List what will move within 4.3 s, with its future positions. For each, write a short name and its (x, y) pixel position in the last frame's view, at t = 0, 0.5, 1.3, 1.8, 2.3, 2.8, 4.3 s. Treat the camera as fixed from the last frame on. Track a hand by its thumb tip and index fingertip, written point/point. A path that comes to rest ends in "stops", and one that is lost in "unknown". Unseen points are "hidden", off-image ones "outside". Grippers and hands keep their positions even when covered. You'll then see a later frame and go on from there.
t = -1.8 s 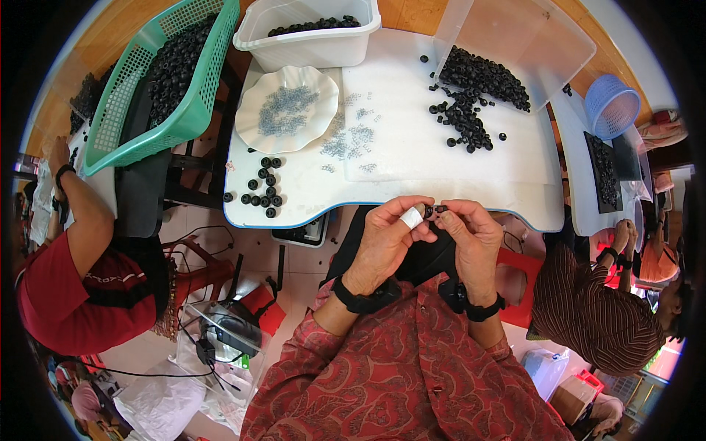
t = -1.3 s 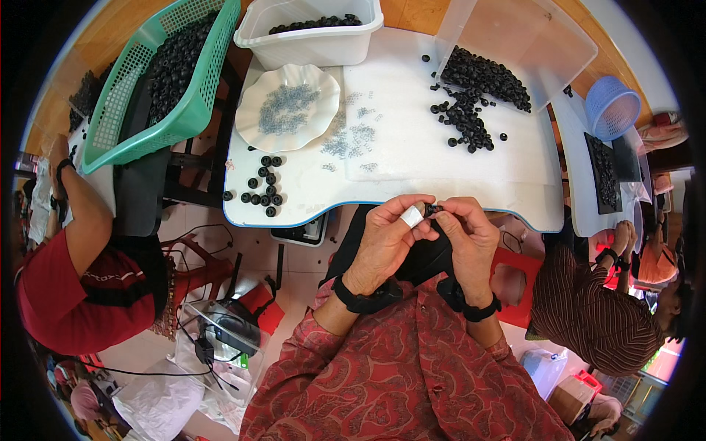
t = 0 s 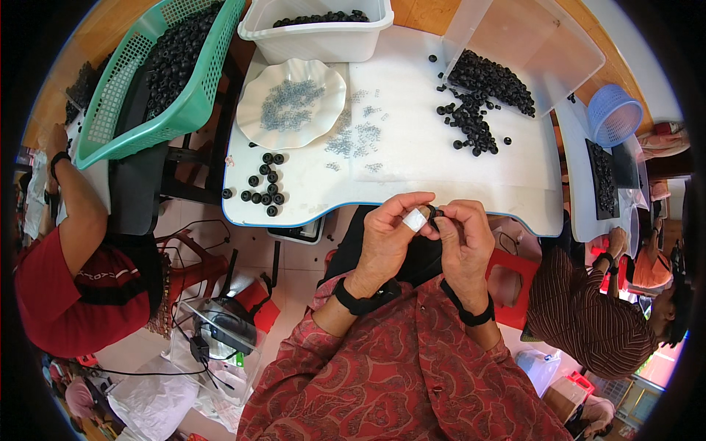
black round plastic cap: (431, 212) (428, 213) (428, 214) (426, 218) hidden hidden (429, 234)
left hand: (423, 211)/(432, 198) (420, 212)/(428, 199) (419, 216)/(427, 203) (415, 220)/(426, 208) (429, 224)/(432, 216) (431, 229)/(434, 222) (426, 238)/(432, 222)
right hand: (442, 217)/(447, 212) (439, 218)/(447, 214) (437, 220)/(444, 215) (432, 226)/(440, 218) (429, 236)/(438, 226) (432, 241)/(437, 229) (409, 236)/(426, 212)

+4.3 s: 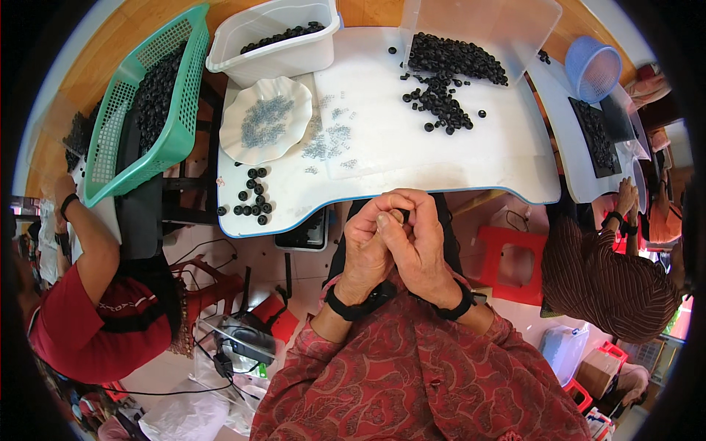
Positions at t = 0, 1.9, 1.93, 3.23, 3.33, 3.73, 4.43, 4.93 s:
black round plastic cap: (404, 216) hidden hidden (384, 178) (384, 178) (385, 166) hidden hidden
left hand: (399, 219)/(406, 205) (373, 173)/(375, 159) (373, 173)/(375, 158) (375, 178)/(380, 165) (377, 180)/(381, 166) (374, 177)/(383, 167) (377, 181)/(388, 170) (379, 184)/(389, 173)
right hand: (382, 220)/(397, 195) outside outside (392, 190)/(392, 176) (392, 189)/(390, 175) (393, 169)/(393, 161) (371, 62)/(367, 59) (355, 97)/(349, 89)

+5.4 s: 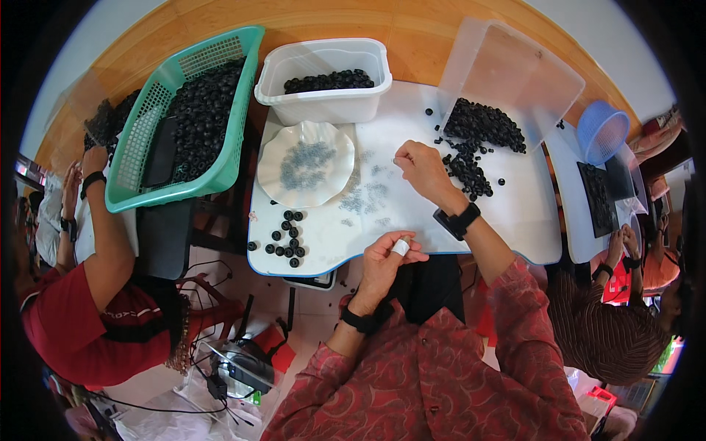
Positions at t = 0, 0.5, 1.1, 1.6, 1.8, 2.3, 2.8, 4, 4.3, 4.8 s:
black round plastic cap: (455, 193) (455, 193) (455, 193) (455, 193) (452, 198) (444, 212) (436, 227) hidden hidden (429, 240)
tiny metal spring: hidden hidden hidden (465, 227) (463, 229) (462, 230) (461, 233) (436, 250) (436, 248) (435, 242)
left hand: (404, 241)/(413, 233) (403, 242)/(409, 236) (433, 237)/(438, 242) (445, 201)/(450, 190) (450, 201)/(451, 188) (442, 208)/(445, 199) (429, 231)/(436, 217) (430, 249)/(438, 241) (429, 249)/(437, 242) (420, 239)/(430, 230)
right hand: (398, 161)/(400, 160) (417, 247)/(419, 243) (446, 246)/(447, 244) (466, 231)/(468, 229) (465, 232)/(466, 230) (464, 233)/(466, 231) (463, 236)/(465, 233) (442, 251)/(444, 248) (440, 252)/(441, 251) (443, 249)/(442, 242)

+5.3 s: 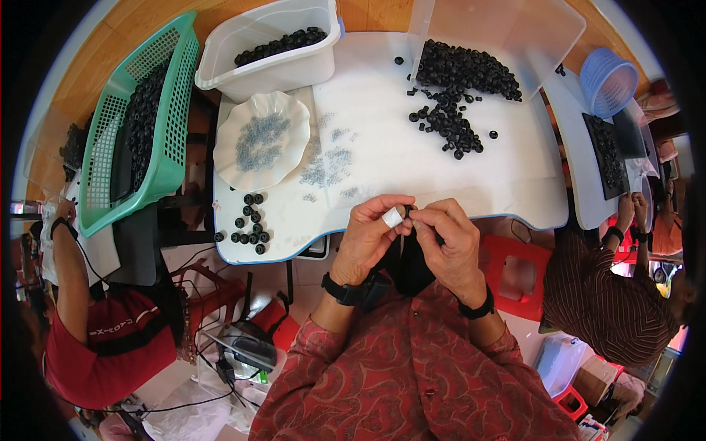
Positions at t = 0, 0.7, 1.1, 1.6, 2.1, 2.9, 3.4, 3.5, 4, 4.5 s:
small black plastic insert: (428, 129) (428, 129) (428, 129) (428, 129) (429, 129) (429, 180) (431, 201) (430, 202) (429, 209) (428, 208)
right hand: (421, 222)/(418, 213) (417, 213)/(413, 208) (444, 182)/(445, 175) (463, 155)/(459, 148) (437, 133)/(433, 128) (434, 185)/(428, 170) (434, 205)/(429, 193) (433, 208)/(429, 194) (431, 216)/(429, 203) (432, 215)/(431, 199)

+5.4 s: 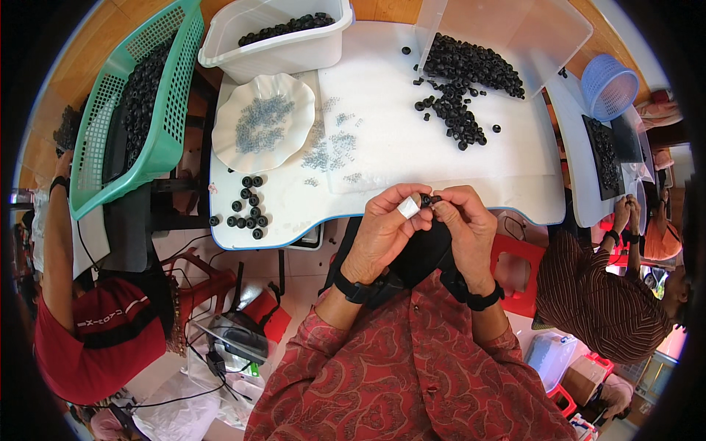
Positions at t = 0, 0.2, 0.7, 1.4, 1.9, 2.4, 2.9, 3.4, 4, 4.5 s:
left hand: (414, 200)/(426, 189) (414, 199)/(426, 188) (417, 200)/(427, 187) (417, 201)/(426, 189) (411, 199)/(425, 189) (413, 199)/(426, 189) (416, 202)/(425, 190) (416, 205)/(424, 192) (414, 209)/(423, 199) (417, 212)/(422, 204)
right hand: (439, 205)/(439, 198) (438, 204)/(439, 197) (438, 205)/(441, 197) (440, 205)/(443, 199) (438, 210)/(440, 203) (438, 208)/(441, 201) (437, 209)/(440, 201) (436, 210)/(440, 202) (435, 212)/(438, 205) (426, 221)/(430, 212)

